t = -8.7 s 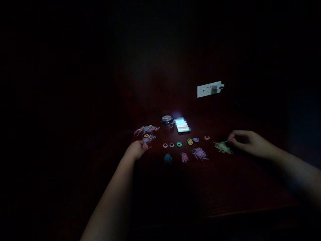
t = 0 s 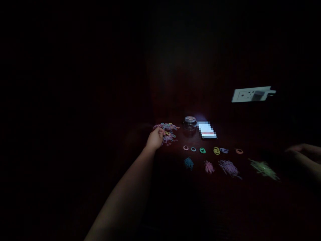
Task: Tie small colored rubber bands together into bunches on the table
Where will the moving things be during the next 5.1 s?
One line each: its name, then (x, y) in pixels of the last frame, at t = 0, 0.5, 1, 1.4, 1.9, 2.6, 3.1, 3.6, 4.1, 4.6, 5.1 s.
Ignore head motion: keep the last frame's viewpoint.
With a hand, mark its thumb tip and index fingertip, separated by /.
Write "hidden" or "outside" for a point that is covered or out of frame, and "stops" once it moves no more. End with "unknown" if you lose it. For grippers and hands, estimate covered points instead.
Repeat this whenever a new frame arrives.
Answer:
purple rubber band: hidden (167, 133) (213, 145) (215, 146) (215, 147) (211, 150) (210, 150) (210, 150) (228, 157) (231, 166) hidden
left hand: (163, 132)/(165, 133) (167, 132)/(167, 133) (209, 145)/(212, 145) (212, 148)/(215, 146) (213, 149)/(214, 147) (206, 151)/(209, 150) (209, 154)/(209, 149) (206, 152)/(205, 151) (206, 154)/(205, 155) (207, 154)/(206, 154) (197, 148)/(196, 150)

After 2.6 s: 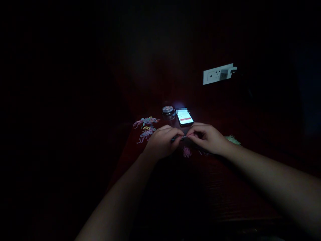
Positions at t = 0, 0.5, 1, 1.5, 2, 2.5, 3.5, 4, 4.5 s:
purple rubber band: (185, 137) (184, 137) (185, 137) (201, 139) (205, 147) hidden hidden hidden hidden
left hand: (180, 139)/(183, 137) (184, 141)/(184, 136) (181, 139)/(181, 139) (181, 141)/(181, 142) (182, 141)/(182, 142) (174, 137)/(173, 139) (147, 140)/(146, 141) (149, 140)/(146, 142) (148, 137)/(146, 139)
right hand: (189, 137)/(189, 139) (188, 139)/(188, 140) (189, 137)/(189, 140) (202, 139)/(203, 141) (207, 148)/(208, 148) (202, 145)/(200, 147) (196, 140)/(197, 141) stops

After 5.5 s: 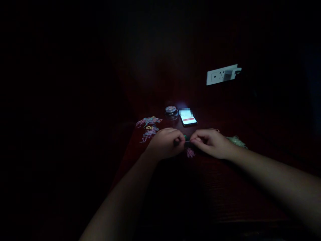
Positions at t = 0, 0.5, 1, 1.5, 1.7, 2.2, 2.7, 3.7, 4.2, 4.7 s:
purple rubber band: (188, 141) (188, 141) (188, 141) (188, 141) (188, 142) (188, 141) (189, 141) (188, 144) (189, 144) (201, 140)
right hand: (192, 143)/(193, 145) (192, 141)/(192, 144) (192, 142)/(192, 143) (192, 141)/(193, 144) (192, 142)/(193, 144) (192, 143)/(191, 144) (192, 143)/(192, 144) (193, 143)/(193, 144) (193, 142)/(193, 144) (204, 139)/(203, 140)

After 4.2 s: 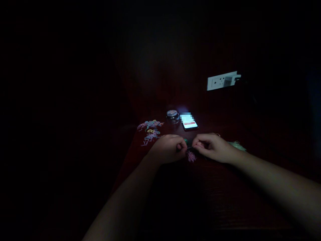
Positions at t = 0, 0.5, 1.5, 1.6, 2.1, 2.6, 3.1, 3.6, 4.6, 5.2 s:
purple rubber band: (190, 149) (202, 144) hidden hidden hidden hidden hidden hidden hidden hidden
purple rubber band: hidden hidden hidden hidden hidden (160, 136) (187, 137) (191, 141) stops
left hand: (184, 150)/(185, 150) (184, 149)/(184, 149) (155, 144)/(156, 135) (154, 142)/(155, 135) (152, 137)/(154, 134) (160, 137)/(160, 138) (183, 138)/(184, 137) (188, 142)/(189, 140) stops
right hand: (194, 147)/(195, 149) (205, 143)/(204, 145) (205, 137)/(202, 140) (204, 138)/(201, 139) (203, 136)/(200, 137) (202, 136)/(199, 137) (194, 142)/(192, 140) (194, 142)/(194, 144) (193, 146)/(195, 143) (194, 141)/(193, 144)

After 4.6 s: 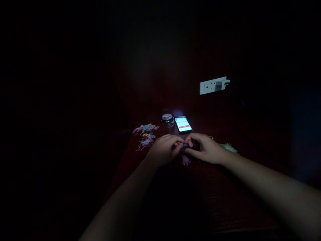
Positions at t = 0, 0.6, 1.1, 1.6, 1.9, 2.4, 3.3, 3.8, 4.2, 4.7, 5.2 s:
purple rubber band: (186, 144) (185, 145) (196, 147) (199, 152) hidden hidden hidden hidden hidden hidden hidden
left hand: (181, 146)/(184, 144) (180, 147)/(183, 145) (178, 146)/(181, 145) (177, 146)/(180, 144) (177, 147)/(180, 145) (162, 141)/(163, 141) (142, 142)/(142, 143) (141, 145)/(142, 146) (143, 146)/(144, 146) (143, 144)/(143, 145) (143, 142)/(146, 140)
right hand: (187, 149)/(189, 146) (188, 145)/(188, 147) (196, 144)/(197, 147) (201, 150)/(198, 153) (200, 148)/(196, 150) (196, 137)/(194, 139) (194, 139)/(192, 142) stops

